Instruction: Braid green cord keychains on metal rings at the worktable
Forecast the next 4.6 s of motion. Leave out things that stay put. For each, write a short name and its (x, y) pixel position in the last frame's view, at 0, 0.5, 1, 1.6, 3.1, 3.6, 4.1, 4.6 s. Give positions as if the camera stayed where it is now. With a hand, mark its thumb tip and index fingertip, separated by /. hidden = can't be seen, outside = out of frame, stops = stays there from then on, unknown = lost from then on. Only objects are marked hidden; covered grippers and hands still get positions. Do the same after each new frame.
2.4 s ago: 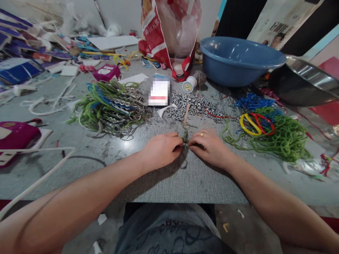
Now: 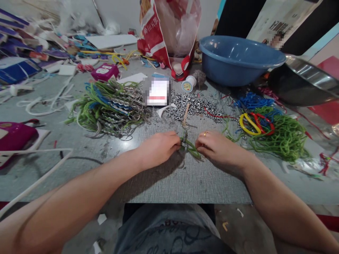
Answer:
left hand: (179, 145)/(177, 150) (159, 148)/(160, 153) (158, 141)/(160, 143) (183, 151)/(183, 150) (183, 149)/(182, 149) (183, 150)/(183, 147) (181, 159)/(191, 155) (176, 161)/(191, 164)
right hand: (199, 147)/(200, 152) (207, 146)/(207, 152) (205, 147)/(206, 151) (193, 155)/(192, 156) (189, 147)/(190, 150) (187, 156)/(189, 145) (192, 153)/(190, 144) (195, 139)/(192, 141)

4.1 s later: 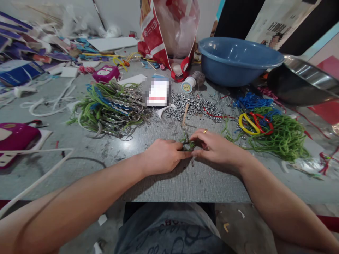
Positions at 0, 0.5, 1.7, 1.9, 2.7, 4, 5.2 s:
left hand: (180, 159)/(191, 155) (175, 161)/(190, 164) (175, 145)/(180, 147) (176, 145)/(179, 147) (184, 146)/(185, 144) (186, 147)/(184, 141) (183, 141)/(184, 145)
right hand: (191, 153)/(190, 144) (194, 139)/(192, 141) (197, 141)/(189, 140) (183, 157)/(179, 155) (189, 137)/(188, 141) (187, 138)/(185, 141) (186, 139)/(190, 146)

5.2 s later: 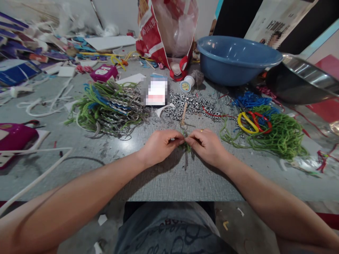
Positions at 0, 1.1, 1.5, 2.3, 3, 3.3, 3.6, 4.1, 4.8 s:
left hand: (182, 141)/(183, 144) (180, 151)/(183, 152) (178, 147)/(181, 150) (184, 153)/(181, 148) (184, 156)/(182, 140) (186, 158)/(182, 137) (185, 158)/(175, 132) (182, 159)/(168, 130) (185, 160)/(181, 134)
right hand: (185, 138)/(189, 145) (185, 150)/(187, 148) (186, 152)/(186, 153) (185, 153)/(188, 149) (189, 147)/(190, 147) (195, 144)/(197, 150) (200, 142)/(202, 146) (207, 139)/(206, 142) (189, 148)/(191, 150)

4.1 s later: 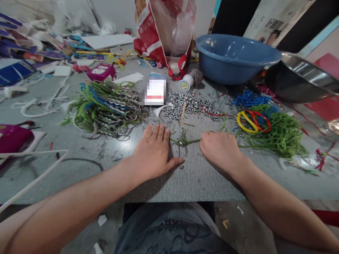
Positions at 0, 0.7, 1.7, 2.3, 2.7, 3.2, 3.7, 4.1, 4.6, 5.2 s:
left hand: (181, 159)/(167, 130) (184, 160)/(181, 134) (186, 163)/(181, 134) (185, 161)/(169, 131) (185, 161)/(169, 131) (179, 142)/(181, 138) (175, 148)/(177, 149) (170, 148)/(172, 149) (181, 148)/(174, 145) (176, 150)/(174, 150)
right hand: (206, 139)/(205, 142) (188, 148)/(191, 150) (183, 148)/(180, 134) (183, 153)/(200, 134) (186, 152)/(203, 135) (192, 140)/(190, 140) (187, 143)/(188, 147) (195, 143)/(193, 147) (189, 144)/(191, 144) (189, 150)/(193, 155)

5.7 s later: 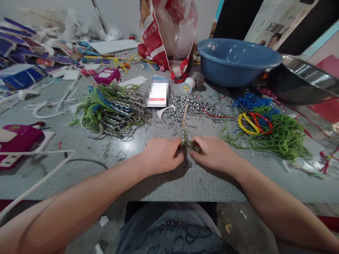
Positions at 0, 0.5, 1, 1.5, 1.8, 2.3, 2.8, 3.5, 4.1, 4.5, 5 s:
green braided cord keychain with beads: (185, 143) (184, 140) (186, 141) (186, 141) (186, 142) (187, 145) (186, 144) (187, 145) (188, 146) (184, 142) (186, 134)
left hand: (180, 150)/(175, 149) (181, 149)/(176, 147) (178, 150)/(175, 150) (178, 149)/(176, 148) (177, 149)/(175, 148) (175, 154)/(173, 155) (178, 154)/(174, 155) (177, 153)/(173, 153) (177, 155)/(172, 156) (190, 168)/(175, 165) (184, 147)/(174, 151)
right hand: (192, 150)/(193, 146) (188, 145)/(187, 146) (195, 146)/(193, 149) (189, 148)/(190, 145) (191, 149)/(194, 152) (195, 154)/(197, 158) (191, 151)/(195, 155) (194, 150)/(196, 156) (195, 154)/(199, 160) (191, 129)/(191, 132) (189, 116)/(189, 120)

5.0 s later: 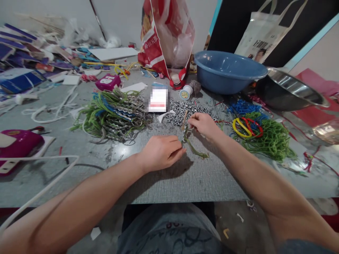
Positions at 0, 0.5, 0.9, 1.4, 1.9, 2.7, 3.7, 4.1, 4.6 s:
green braided cord keychain with beads: (186, 138) (184, 134) (184, 137) (181, 137) (184, 135) (178, 126) hidden hidden hidden
loose green cord: (225, 132) (225, 132) (225, 132) (225, 132) (225, 132) (225, 132) (225, 132) (226, 140) (206, 124)
left hand: (185, 149)/(175, 154) (182, 141)/(183, 124) (190, 146)/(189, 134) (181, 140)/(185, 133) (184, 138)/(180, 143) (173, 121)/(161, 136) (167, 124)/(157, 96) (173, 135)/(179, 123) (174, 137)/(181, 129)
right hand: (188, 121)/(188, 125) (194, 118)/(195, 121) (196, 127)/(198, 130) (201, 123)/(202, 125) (202, 122)/(203, 125) (196, 125)/(197, 128) (228, 107)/(227, 107) (218, 131)/(227, 135) (206, 130)/(206, 133)

